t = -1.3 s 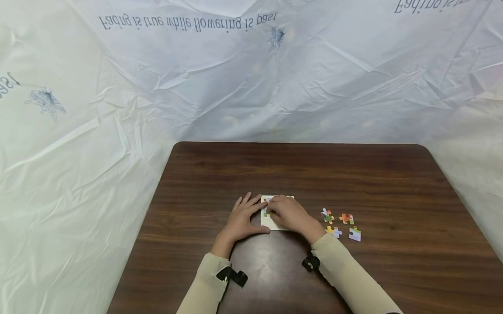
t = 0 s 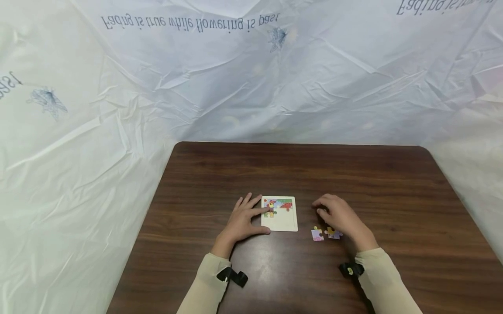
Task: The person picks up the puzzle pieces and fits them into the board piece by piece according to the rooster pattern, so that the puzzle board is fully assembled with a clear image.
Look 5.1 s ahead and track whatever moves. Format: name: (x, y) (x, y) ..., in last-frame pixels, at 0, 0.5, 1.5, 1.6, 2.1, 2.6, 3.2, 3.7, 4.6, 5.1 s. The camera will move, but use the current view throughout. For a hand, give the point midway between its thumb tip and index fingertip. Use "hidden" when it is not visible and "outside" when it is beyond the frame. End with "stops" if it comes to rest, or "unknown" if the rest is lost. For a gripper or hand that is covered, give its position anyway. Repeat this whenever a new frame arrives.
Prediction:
green and lavender puzzle piece: hidden (325, 216) (328, 216) (329, 215) (327, 213) (325, 213) (307, 212) (296, 209) (278, 209) (278, 210)
right hand: (319, 209) (327, 215) (328, 217) (327, 216) (325, 215) (324, 214) (304, 213) (291, 213) (275, 213) (275, 212)

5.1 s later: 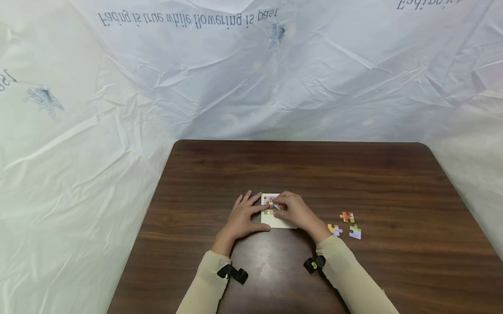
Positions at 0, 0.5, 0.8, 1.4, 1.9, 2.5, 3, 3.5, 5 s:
right hand: (274, 209) (274, 209) (276, 213) (277, 216) (281, 210) (304, 202) (335, 203) (349, 215) (349, 215)

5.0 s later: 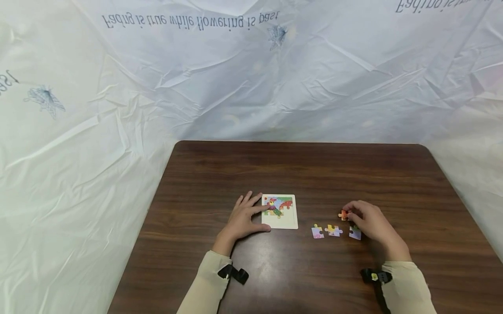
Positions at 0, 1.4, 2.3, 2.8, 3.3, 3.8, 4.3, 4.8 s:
red and orange puzzle piece: (344, 215) (307, 207) (287, 209) stops
right hand: (349, 215) (310, 206) (289, 209) (289, 209) (289, 210) (288, 211) (289, 213) (289, 215)

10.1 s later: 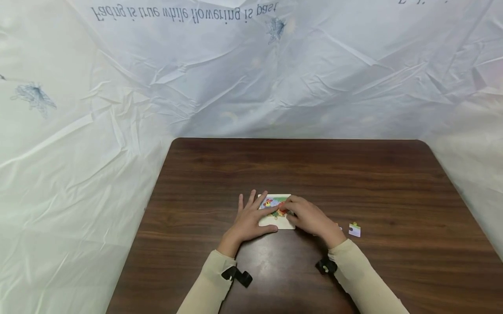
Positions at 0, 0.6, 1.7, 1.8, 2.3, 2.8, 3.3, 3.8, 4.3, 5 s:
right hand: (285, 215) (286, 216) (285, 212) (286, 212) (288, 214) (287, 214) (289, 216) (291, 216) (305, 207) (317, 233)

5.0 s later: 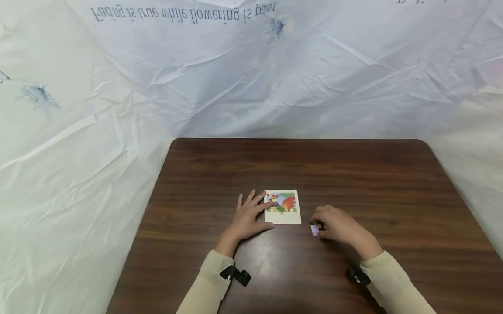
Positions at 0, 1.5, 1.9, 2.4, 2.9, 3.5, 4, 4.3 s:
lavender and pink corner puzzle piece: (316, 229) (310, 223) (295, 218) (277, 214) (273, 216) stops
right hand: (316, 233) (309, 226) (295, 220) (276, 216) stops

